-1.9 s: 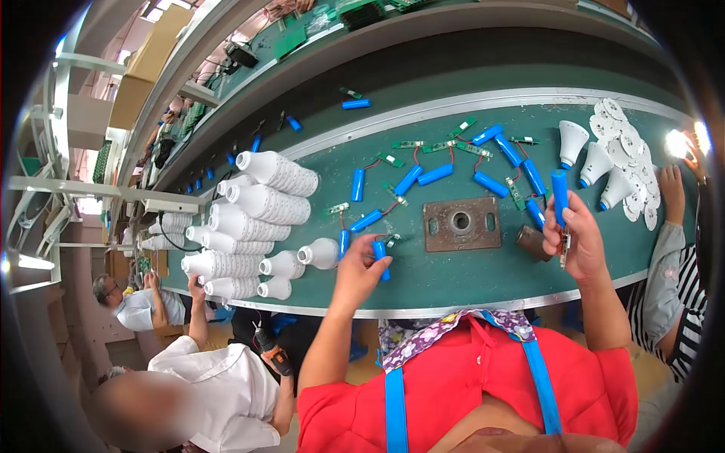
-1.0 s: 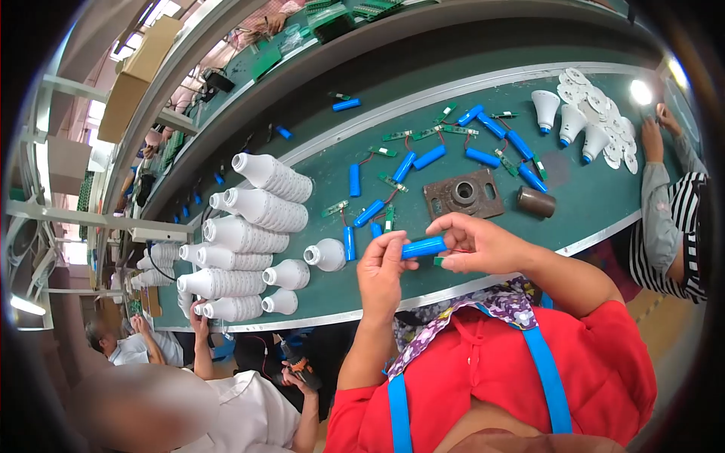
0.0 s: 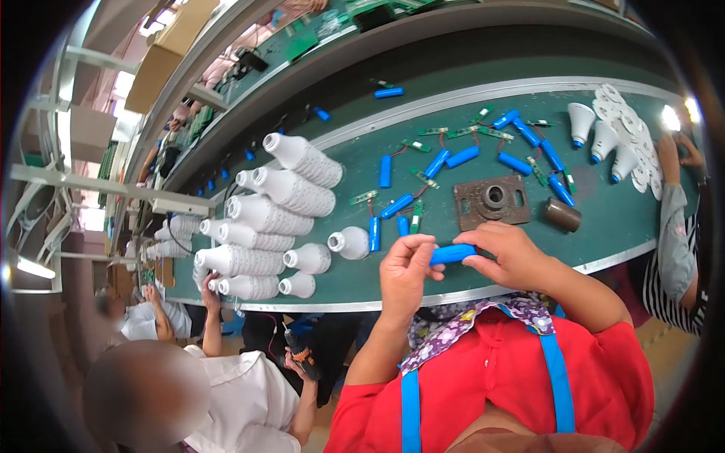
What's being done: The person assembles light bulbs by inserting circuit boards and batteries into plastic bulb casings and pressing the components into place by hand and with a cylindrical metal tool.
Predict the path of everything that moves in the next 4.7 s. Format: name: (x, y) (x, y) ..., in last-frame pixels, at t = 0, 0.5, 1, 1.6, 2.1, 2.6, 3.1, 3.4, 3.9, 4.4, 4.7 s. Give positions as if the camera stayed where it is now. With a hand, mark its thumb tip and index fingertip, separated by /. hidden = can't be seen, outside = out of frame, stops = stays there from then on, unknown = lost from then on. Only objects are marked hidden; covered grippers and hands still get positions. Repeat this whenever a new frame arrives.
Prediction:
blue battery with wired circuit board: (451, 254) (446, 217) (450, 257) (455, 273) (481, 289) (424, 277) (390, 263) (433, 275) (439, 272) (477, 300) (473, 306)
white plastic bulb casing: (348, 242) (348, 242) (348, 242) (348, 242) (336, 239) (338, 242) (326, 245) (345, 255) (407, 273) (442, 274) (440, 280)
left hand: (423, 242)/(429, 239) (431, 257)/(438, 242) (436, 270)/(429, 264) (367, 259)/(349, 245) (336, 241)/(316, 233) (335, 239)/(322, 236) (319, 251)/(301, 243) (316, 267)/(322, 243) (373, 263)/(395, 237) (431, 286)/(414, 253) (430, 290)/(412, 256)
right hand: (467, 265)/(462, 241) (462, 229)/(452, 226) (458, 267)/(453, 240) (462, 263)/(454, 261) (469, 254)/(461, 268) (400, 225)/(392, 240) (373, 216)/(367, 231) (410, 253)/(405, 263) (446, 283)/(445, 269) (450, 280)/(439, 278) (456, 286)/(445, 294)

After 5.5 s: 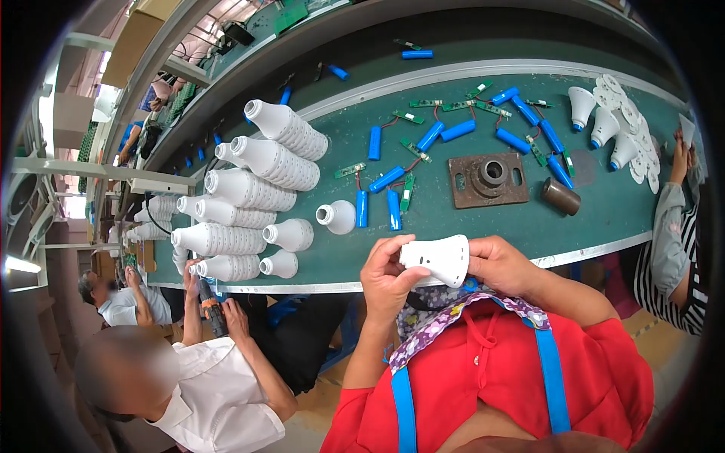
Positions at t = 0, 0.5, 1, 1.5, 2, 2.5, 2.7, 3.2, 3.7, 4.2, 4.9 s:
blue battery with wired circuit board: (470, 284) (464, 270) (459, 256) (453, 242) (472, 211) (469, 249) (463, 251) (433, 259) (456, 238) (509, 159) (504, 165)
white plastic bulb casing: (438, 258) (441, 246) (441, 241) (414, 229) (425, 233) (436, 242) (435, 241) (413, 267) (442, 248) (506, 155) (503, 157)
left hand: (431, 270)/(410, 236) (433, 265)/(406, 240) (417, 263)/(425, 252) (378, 250)/(376, 223) (392, 255)/(391, 232) (412, 259)/(415, 248) (407, 256)/(411, 238) (383, 251)/(402, 241) (418, 237)/(431, 226) (484, 162)/(490, 160) (501, 151)/(494, 145)
right hand: (456, 260)/(441, 267) (455, 263)/(442, 250) (454, 262)/(446, 246) (472, 241)/(465, 242) (476, 225)/(465, 217) (475, 267)/(464, 239) (471, 268)/(464, 243) (459, 285)/(454, 262) (476, 268)/(474, 247) (522, 178)/(530, 177) (517, 127)/(515, 123)

